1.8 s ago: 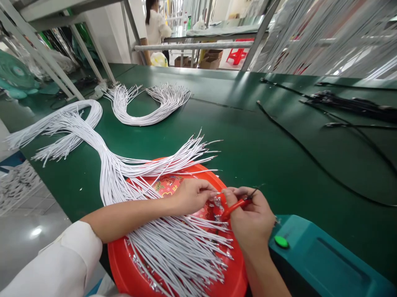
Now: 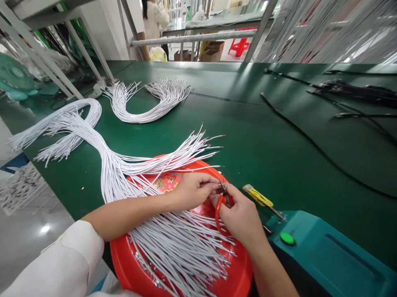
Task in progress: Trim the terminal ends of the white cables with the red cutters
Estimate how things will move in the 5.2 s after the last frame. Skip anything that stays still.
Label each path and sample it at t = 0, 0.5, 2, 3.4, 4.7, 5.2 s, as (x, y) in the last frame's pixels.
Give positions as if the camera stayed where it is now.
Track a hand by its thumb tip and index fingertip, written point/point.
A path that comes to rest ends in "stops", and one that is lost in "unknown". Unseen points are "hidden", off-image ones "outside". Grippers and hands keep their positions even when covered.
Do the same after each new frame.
red-handled cutters: (220, 201) (223, 202) (231, 206) (234, 196) (255, 201) (243, 200)
white cable: (217, 185) (216, 182) (220, 196) (205, 157) hidden hidden
right hand: (211, 194)/(213, 196) (212, 194)/(215, 196) (217, 201)/(225, 202) (223, 185)/(231, 187) (236, 185)/(246, 185) (229, 186)/(236, 189)

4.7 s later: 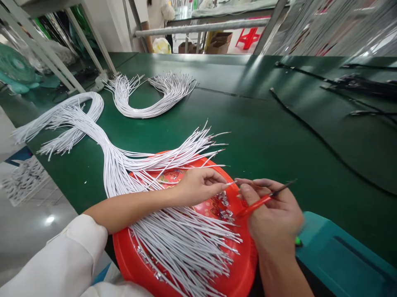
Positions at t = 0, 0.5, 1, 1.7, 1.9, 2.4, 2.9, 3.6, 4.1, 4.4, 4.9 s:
red-handled cutters: (262, 200) (249, 198) (255, 199) (253, 199) (238, 202) (229, 202) (226, 202) (250, 199) (242, 197) (246, 197) (241, 201)
left hand: (228, 187)/(225, 187) (220, 186)/(225, 189) (220, 186)/(226, 191) (223, 185)/(226, 186) (222, 181)/(225, 181) (224, 185)/(226, 187) (225, 187)/(226, 192) (223, 186)/(224, 189) (222, 184)/(221, 186) (221, 186)/(223, 188) (225, 190)/(223, 196)
right hand: (242, 184)/(253, 184) (234, 184)/(242, 187) (237, 182)/(248, 185) (237, 183)/(246, 186) (224, 189)/(231, 189) (219, 195)/(217, 195) (217, 196)/(217, 198) (233, 183)/(243, 184) (229, 186)/(239, 190) (229, 183)/(241, 186) (230, 188)/(237, 186)

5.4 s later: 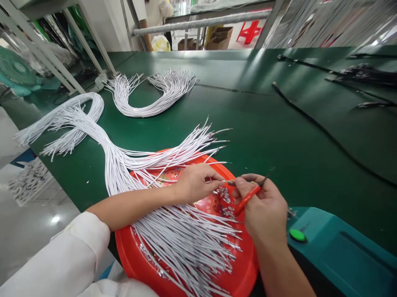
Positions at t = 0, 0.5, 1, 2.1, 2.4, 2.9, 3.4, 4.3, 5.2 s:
red-handled cutters: (251, 195) (241, 191) (242, 188) (274, 197) (273, 196) (260, 196) (254, 196) (247, 193) (226, 198)
white cable: hidden hidden hidden (226, 212) (232, 188) (230, 184) (229, 185) (224, 176) (223, 178)
left hand: (224, 183)/(223, 185) (224, 184)/(222, 186) (227, 181)/(224, 182) (230, 223)/(222, 216) (232, 192)/(228, 192) (229, 187)/(228, 185) (225, 188)/(228, 190) (222, 179)/(224, 179) (223, 182)/(225, 183)
right hand: (236, 176)/(242, 179) (229, 183)/(235, 182) (229, 182)/(236, 181) (261, 178)/(274, 180) (254, 178)/(266, 178) (243, 180)/(253, 180) (237, 180)/(247, 183) (230, 183)/(238, 185) (218, 191)/(219, 193)

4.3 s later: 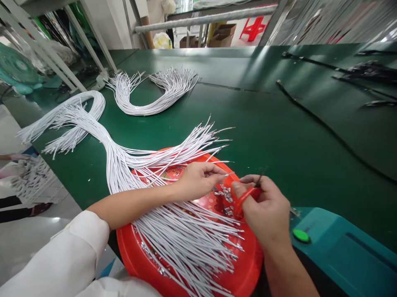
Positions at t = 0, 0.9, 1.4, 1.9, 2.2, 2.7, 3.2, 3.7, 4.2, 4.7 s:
red-handled cutters: (249, 192) (228, 197) (228, 197) (246, 193) (242, 193) (233, 196) (257, 202) (261, 195) (245, 190) (262, 192)
white cable: (226, 175) (225, 177) (224, 178) (226, 175) (224, 181) (221, 187) (232, 195) (235, 184) (215, 157) (188, 140)
left hand: (224, 178)/(226, 178) (225, 181)/(228, 182) (222, 181)/(226, 182) (221, 177)/(225, 178) (218, 182)/(224, 186) (216, 188)/(221, 190) (223, 191)/(229, 194) (229, 187)/(232, 185) (214, 159)/(215, 158) (191, 139)/(191, 126)
right hand: (233, 182)/(240, 184) (220, 190)/(221, 192) (217, 190)/(223, 196) (229, 183)/(235, 182) (236, 186)/(234, 179) (231, 195)/(227, 189) (232, 196)/(247, 194) (236, 185)/(248, 182) (227, 179)/(237, 180) (248, 175)/(258, 178)

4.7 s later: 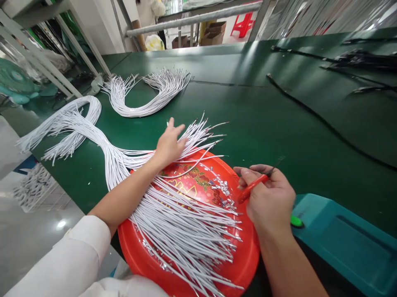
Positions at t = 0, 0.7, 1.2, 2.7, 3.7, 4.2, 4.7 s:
red-handled cutters: (256, 183) (270, 184) (250, 183) (227, 190) (226, 193) (251, 185) (235, 187)
white cable: hidden (231, 187) (226, 176) (219, 166) (220, 172) (223, 170) (219, 178)
left hand: (186, 137)/(185, 124) (231, 189)/(228, 190) (222, 179)/(225, 181) (220, 169)/(221, 168) (220, 174)/(224, 175) (222, 173)/(222, 173) (217, 179)/(222, 184)
right hand: (241, 168)/(251, 170) (251, 167)/(265, 170) (234, 172)/(243, 173) (215, 185)/(221, 189) (217, 187)/(216, 188) (234, 174)/(238, 169) (231, 187)/(224, 182)

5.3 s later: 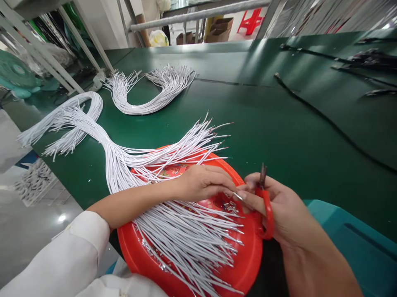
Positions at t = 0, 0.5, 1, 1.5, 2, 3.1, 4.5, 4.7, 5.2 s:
red-handled cutters: (265, 198) (260, 190) (253, 191) (253, 188) (254, 188) (232, 192) (248, 188) (238, 188) (231, 190)
white cable: (235, 195) (230, 174) (230, 176) (229, 176) (230, 175) (226, 169) (223, 177) (221, 179) (216, 182)
left hand: (230, 190)/(236, 196) (230, 176)/(229, 177) (230, 177)/(226, 179) (225, 178)/(224, 182) (228, 177)/(223, 186) (227, 173)/(228, 172) (218, 178)/(225, 182) (215, 178)/(223, 184) (214, 183)/(218, 188)
right hand: (233, 192)/(247, 188) (234, 177)/(251, 173) (232, 177)/(252, 182) (231, 175)/(250, 178) (234, 174)/(251, 177) (216, 185)/(223, 186) (231, 180)/(236, 176) (232, 186)/(228, 179) (227, 191)/(223, 183)

